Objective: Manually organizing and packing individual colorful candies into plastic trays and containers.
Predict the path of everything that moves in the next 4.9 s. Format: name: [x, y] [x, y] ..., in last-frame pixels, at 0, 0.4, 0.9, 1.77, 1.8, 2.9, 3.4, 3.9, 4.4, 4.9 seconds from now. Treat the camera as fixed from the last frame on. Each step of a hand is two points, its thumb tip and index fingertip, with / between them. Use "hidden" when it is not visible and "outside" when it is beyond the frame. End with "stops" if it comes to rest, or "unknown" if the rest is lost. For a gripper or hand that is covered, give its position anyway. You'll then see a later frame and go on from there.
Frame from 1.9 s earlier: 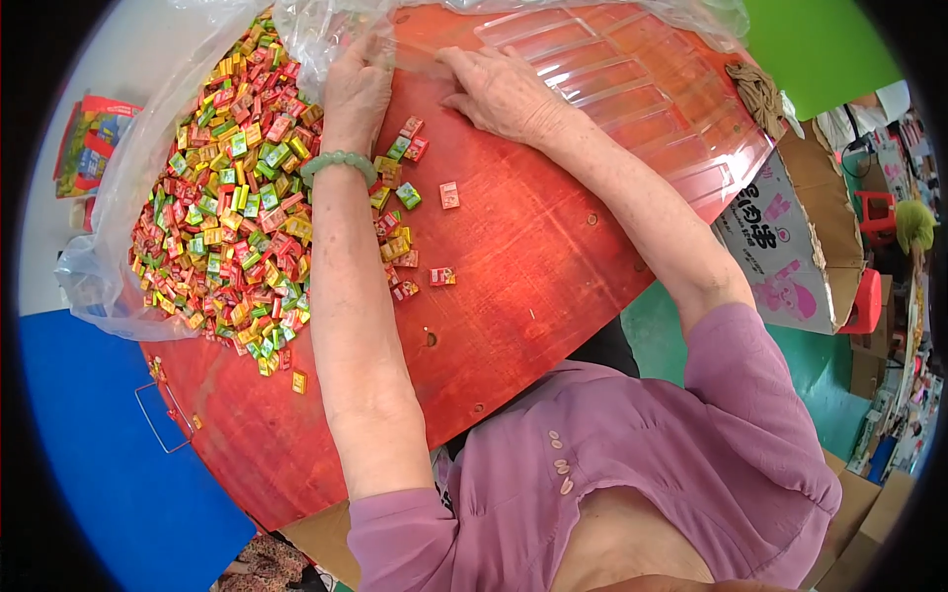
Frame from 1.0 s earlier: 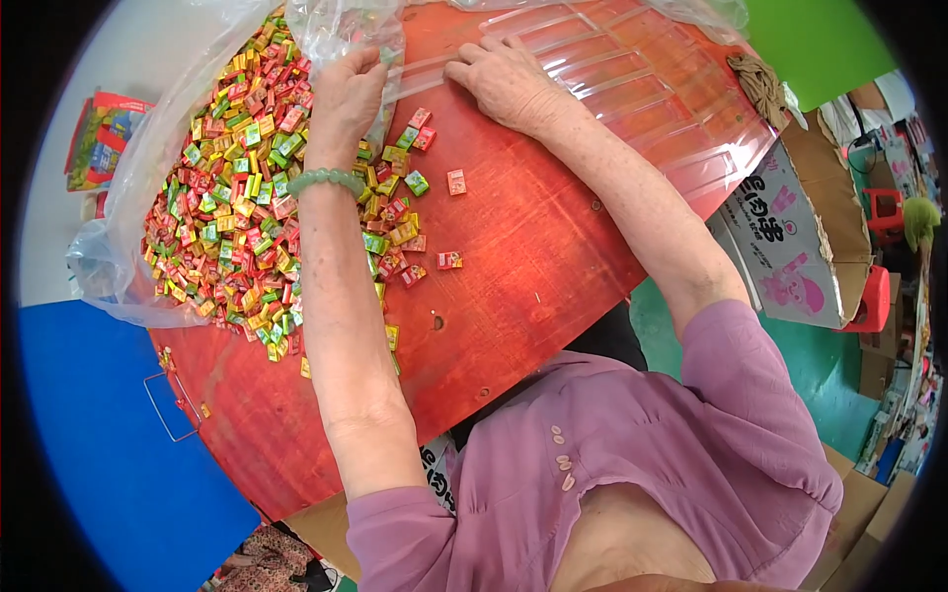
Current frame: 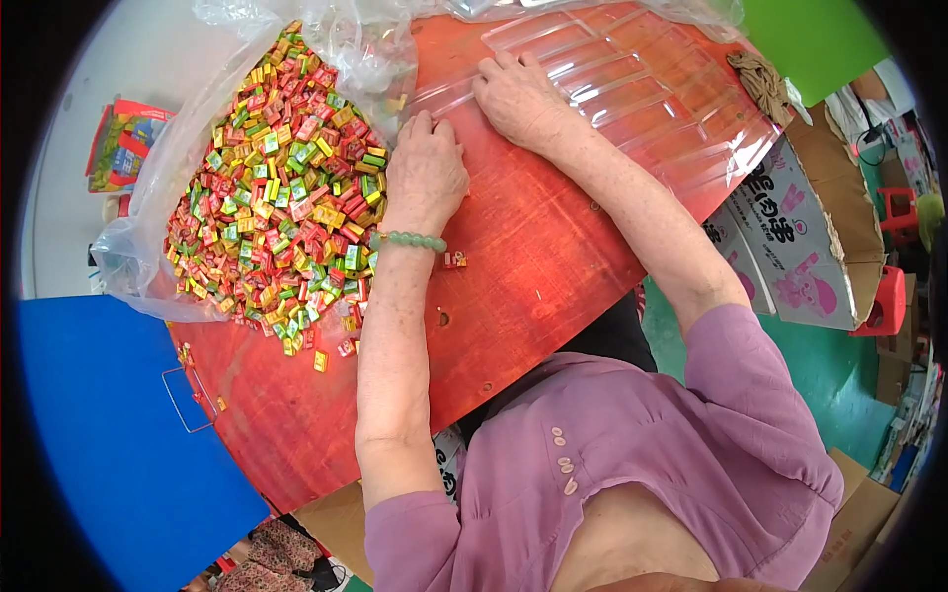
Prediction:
stack of clear plastic trays: hidden outside outside outside [499, 1] [512, 290] [479, 291] [453, 298] [465, 304] [468, 299]
clear plastic tray: [447, 98] [454, 97] [468, 94] stops
clear plastic tray: hidden hidden hidden hidden hidden hidden [502, 187] [459, 144] [458, 152] [469, 130]
left hand: [456, 148]/[443, 137] [455, 153]/[441, 130] [617, 254]/[610, 216] [614, 260]/[606, 218] [607, 250]/[583, 201] [526, 291]/[510, 260] [493, 286]/[467, 256] [463, 298]/[437, 265] [475, 303]/[453, 270] [475, 302]/[453, 262]
right hand: [489, 98]/[490, 90] [493, 84]/[487, 76] [566, 3]/outside outside [541, 0]/outside [553, 292]/[547, 291] [545, 202]/[547, 202] [497, 150]/[495, 143] [498, 140]/[487, 135] [528, 133]/[513, 127]

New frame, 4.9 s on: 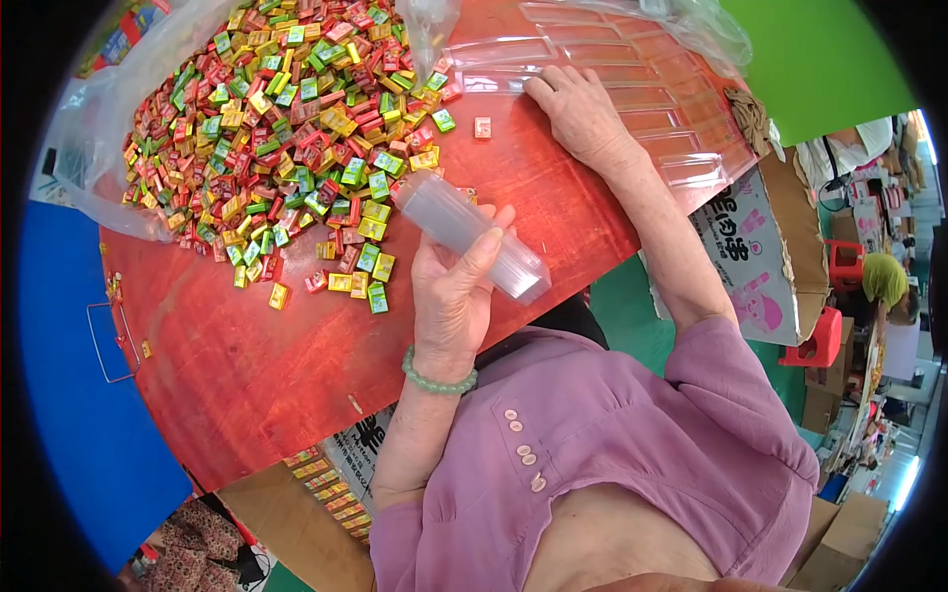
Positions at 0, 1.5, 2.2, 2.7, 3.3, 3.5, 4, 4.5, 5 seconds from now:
stack of clear plastic trays: [474, 237] [496, 235] [503, 233] [515, 243] [501, 244] [500, 244] [512, 245] [527, 256] [516, 266]
clear plastic tray: hidden [538, 119] [522, 105] stops
clear plastic tray: hidden hidden hidden hidden hidden hidden hidden [542, 223] [541, 178]
left hand: [490, 236]/[464, 196] [516, 237]/[494, 201] [520, 233]/[500, 199] [532, 250]/[511, 208] [516, 243]/[498, 210] [514, 243]/[498, 211] [533, 247]/[511, 214] [548, 264]/[528, 224] [535, 272]/[513, 233]
right hand: [549, 99]/[536, 90] [576, 147]/[571, 138] [568, 149]/[559, 129] [553, 269]/[553, 265] [588, 173]/[579, 162] [581, 163]/[569, 151] [560, 261]/[563, 245] [581, 276]/[580, 278] [591, 206]/[580, 188]

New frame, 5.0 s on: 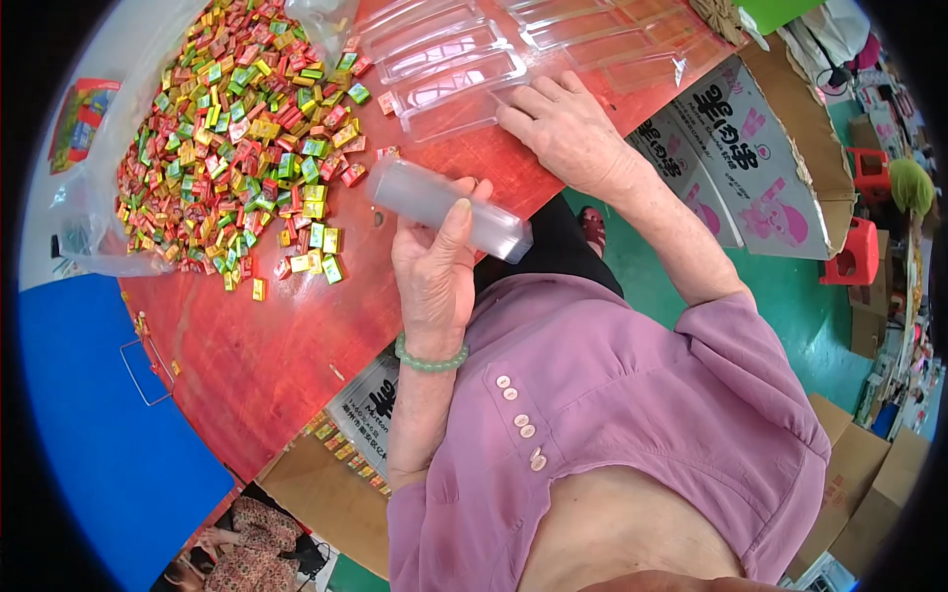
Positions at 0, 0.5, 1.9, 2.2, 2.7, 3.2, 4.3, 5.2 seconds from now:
stack of clear plastic trays: [450, 209] [457, 202] [466, 227] [442, 239] [461, 258] [461, 236] [351, 322] [407, 246]
clear plastic tray: hidden hidden hidden [479, 190] [498, 171] [506, 171] stops
left hand: [464, 209]/[440, 176] [483, 206]/[456, 172] [488, 239]/[461, 194] [463, 244]/[436, 206] [473, 265]/[456, 224] [509, 260]/[483, 221] [364, 325]/[337, 289] [448, 260]/[415, 227]
right hand: [529, 130]/[509, 115] [509, 237]/[510, 216] [521, 261]/[524, 258] [555, 201]/[555, 192] [571, 187]/[556, 167] [526, 297]/[530, 275] [452, 243]/[436, 242] [477, 272]/[460, 266]

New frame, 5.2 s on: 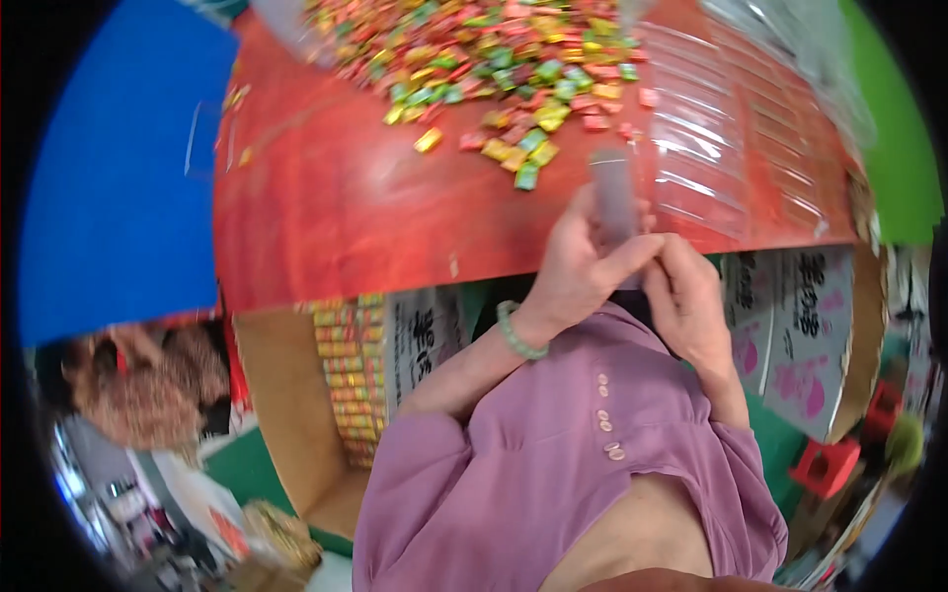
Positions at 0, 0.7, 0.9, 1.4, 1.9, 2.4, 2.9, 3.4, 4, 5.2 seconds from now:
stack of clear plastic trays: [616, 210] [488, 221] [445, 232] [295, 224] [242, 248] [243, 249] [247, 246] [271, 227] [279, 252] [275, 260]
clear plastic tray: hidden hidden hidden [256, 175] [250, 142] [259, 137] stops
clear plastic tray: hidden hidden hidden hidden hidden hidden hidden hidden [263, 181] [271, 145]
small wrapped candy: hidden hidden hidden hidden hidden [238, 168] [326, 85] hidden hidden hidden
left hand: [651, 243]/[634, 201] [527, 234]/[499, 202] [483, 243]/[459, 214] [290, 208]/[291, 198] [232, 234]/[237, 231] [235, 238]/[240, 232] [238, 236]/[242, 229] [260, 226]/[271, 203] [258, 245]/[272, 229] [262, 261]/[267, 242]
right hand: [650, 267]/[646, 254] [546, 256]/[541, 247] [507, 258]/[500, 248] [348, 148]/[345, 143] [313, 135]/[309, 132] [254, 176]/[252, 169] [350, 112]/[353, 110] [301, 242]/[312, 231] [301, 167]/[306, 161] [312, 204]/[313, 198]

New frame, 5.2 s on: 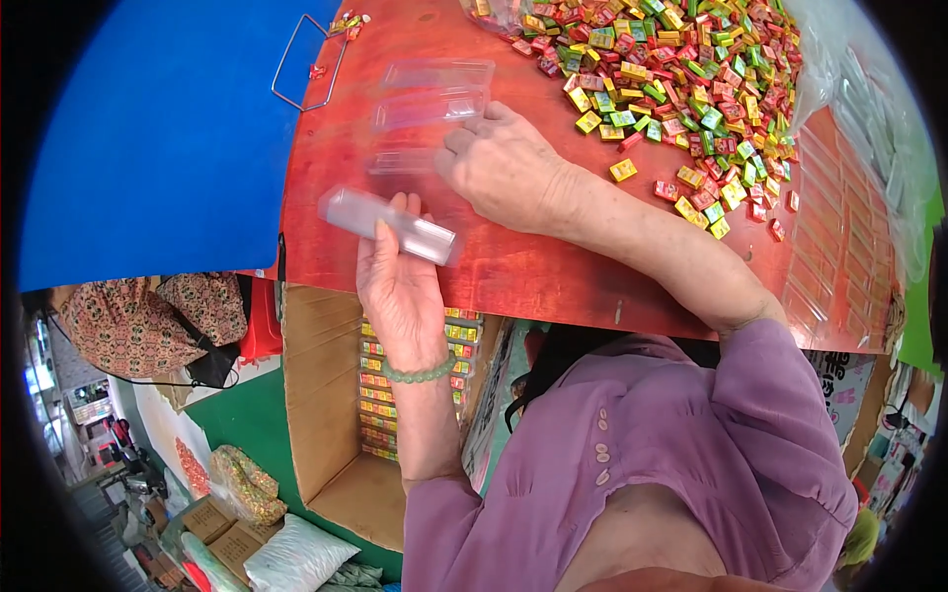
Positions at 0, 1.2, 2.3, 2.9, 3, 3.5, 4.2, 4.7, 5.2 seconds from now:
stack of clear plastic trays: [390, 226] [389, 258] [398, 232] [403, 244] [404, 245] [398, 244] [405, 258] [404, 258] [384, 281]
clear plastic tray: [415, 160] [441, 112] stops
clear plastic tray: hidden [413, 196] [437, 142] stops
left hand: [377, 225]/[378, 199] [379, 261]/[376, 231] [392, 241]/[396, 210] [394, 248]/[397, 216] [396, 248]/[400, 217] [397, 250]/[393, 219] [396, 259]/[395, 230] [398, 262]/[399, 230] [377, 281]/[372, 252]
right hand: [462, 175]/[464, 169] [466, 214]/[468, 205] [430, 264]/[453, 252] [433, 269]/[444, 269] [436, 264]/[446, 267] [445, 256]/[441, 242] [465, 210]/[469, 201] [435, 280]/[445, 279] [460, 240]/[462, 234]

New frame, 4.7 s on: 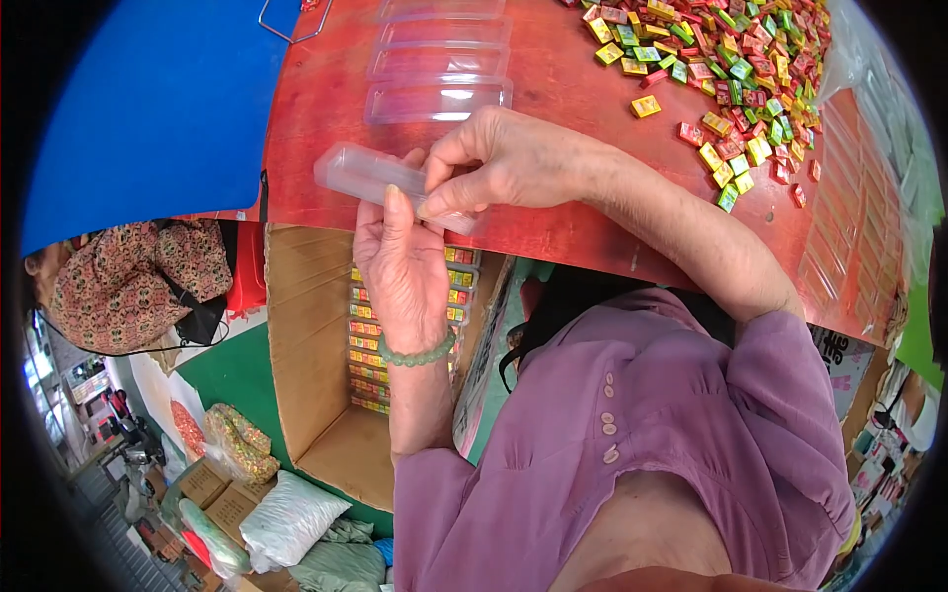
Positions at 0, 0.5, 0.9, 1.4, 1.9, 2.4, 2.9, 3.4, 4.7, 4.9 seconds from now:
stack of clear plastic trays: [394, 188] [371, 216] [388, 224] [389, 229] [337, 275] [367, 275] [471, 203] [911, 185] [908, 202] [906, 179]
clear plastic tray: hidden [401, 147] [421, 138] [434, 140] [434, 140] [434, 140] [434, 140] [434, 140] hidden hidden
left hand: [387, 192]/[390, 159] [363, 216]/[359, 185] [376, 226]/[376, 195] [378, 239]/[375, 198] [323, 282]/[323, 249] [363, 285]/[357, 241] [476, 227]/[459, 144] unknown
right hand: [429, 213]/[441, 213] [460, 169]/[462, 164] [450, 189]/[463, 169] [435, 256]/[443, 250] [472, 228]/[469, 215] [452, 284]/[453, 250] [553, 279]/[558, 258] [900, 196]/[892, 197] [907, 221]/[910, 224] [903, 201]/[904, 205]

